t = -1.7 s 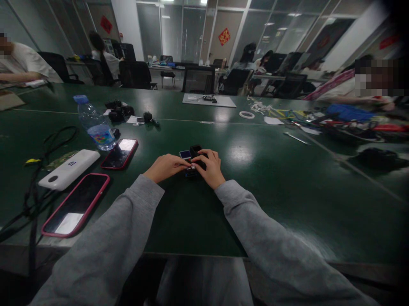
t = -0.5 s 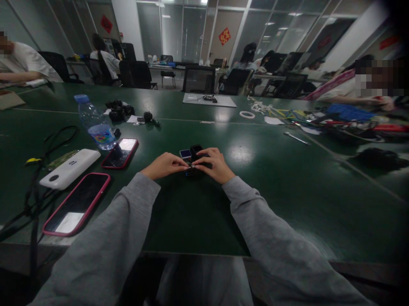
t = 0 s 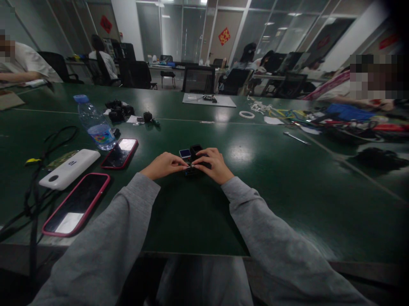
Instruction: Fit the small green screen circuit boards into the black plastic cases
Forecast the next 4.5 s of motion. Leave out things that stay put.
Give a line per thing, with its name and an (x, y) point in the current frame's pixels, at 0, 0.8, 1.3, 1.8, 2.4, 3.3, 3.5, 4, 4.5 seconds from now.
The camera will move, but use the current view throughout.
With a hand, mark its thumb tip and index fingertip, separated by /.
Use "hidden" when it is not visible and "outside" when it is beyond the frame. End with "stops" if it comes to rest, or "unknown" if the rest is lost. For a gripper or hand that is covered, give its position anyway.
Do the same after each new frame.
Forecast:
black plastic case: (197, 154) (197, 154) (197, 154) (197, 154) (197, 154) (198, 155) (199, 157) (200, 156) (206, 156)
left hand: (186, 168)/(187, 167) (186, 168)/(188, 166) (186, 168)/(187, 166) (186, 168)/(185, 167) (186, 168)/(186, 167) (186, 168)/(185, 167) (186, 164)/(184, 164) (174, 148)/(174, 153) (170, 150)/(170, 156)
right hand: (196, 166)/(194, 164) (196, 166)/(194, 164) (196, 166)/(194, 164) (196, 167)/(194, 164) (196, 167)/(194, 164) (196, 165)/(194, 162) (202, 158)/(198, 152) (201, 163)/(203, 150) (206, 157)/(209, 152)

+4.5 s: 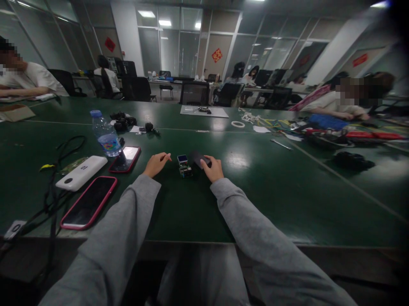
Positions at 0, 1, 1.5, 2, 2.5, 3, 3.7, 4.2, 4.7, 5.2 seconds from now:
small green circuit board with screen: (184, 166) (184, 166) (184, 166) (184, 166) (186, 164) (189, 164) (190, 161) stops
black plastic case: (201, 160) (206, 160) (257, 174) (352, 199) stops
left hand: (170, 155)/(170, 161) (171, 160)/(169, 165) (172, 159)/(170, 165) (171, 159)/(169, 165) (172, 159)/(169, 164) (171, 159)/(169, 164) (172, 160)/(169, 164) (172, 160)/(169, 165) (172, 160)/(170, 164) (181, 164)/(181, 160)
right hand: (201, 161)/(204, 157) (210, 167)/(217, 156) unknown

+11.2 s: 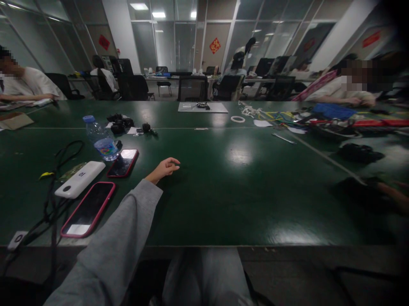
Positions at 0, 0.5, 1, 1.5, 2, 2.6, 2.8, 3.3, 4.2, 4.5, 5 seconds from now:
small green circuit board with screen: hidden hidden hidden (181, 179) (186, 172) (194, 150) stops
black plastic case: (357, 192) (279, 186) (223, 182) (181, 179) (185, 172) (193, 150) stops
left hand: (180, 168)/(179, 164) (180, 169)/(180, 165) (180, 168)/(180, 166) (178, 166)/(182, 165) (184, 167)/(180, 159) (192, 146)/(188, 143) stops

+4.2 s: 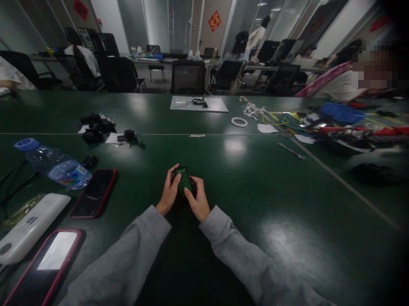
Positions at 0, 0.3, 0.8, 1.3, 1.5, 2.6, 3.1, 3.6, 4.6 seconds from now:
small green circuit board with screen: (183, 180) (183, 179) (184, 182) (180, 183) (179, 184) (175, 190) (177, 189) (181, 191) (177, 188)
black plastic case: (183, 180) (183, 180) (185, 187) (177, 203) (183, 211) (185, 208) (189, 201) (183, 212) (209, 199)
left hand: (179, 174)/(179, 165) (179, 175)/(179, 166) (181, 177)/(181, 167) (174, 178)/(174, 170) (175, 179)/(182, 176) (162, 178)/(181, 178) (166, 176)/(184, 176) (168, 177)/(185, 177) (164, 175)/(180, 175)
right hand: (186, 188)/(189, 177) (187, 187)/(190, 178) (189, 187)/(191, 178) (182, 194)/(187, 179) (186, 196)/(191, 180) (101, 272)/(104, 250) (101, 258)/(98, 249) (158, 264)/(161, 239) (218, 181)/(223, 168)

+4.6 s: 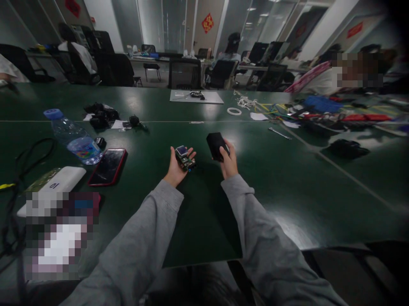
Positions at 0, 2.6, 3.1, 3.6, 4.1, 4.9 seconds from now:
small green circuit board with screen: (185, 158) (190, 160) (188, 155) (188, 153) (190, 154) (240, 144)
black plastic case: (217, 146) (305, 155) stops
left hand: (173, 147)/(187, 147) (182, 146)/(196, 148) (177, 143)/(192, 144) (180, 144)/(195, 146) (183, 145)/(194, 146) (190, 150)/(195, 148)
right hand: (221, 148)/(224, 139) (262, 144)/(277, 136) (185, 166)/(191, 147) (189, 160)/(191, 148) (196, 156)/(195, 148) (235, 146)/(235, 145)

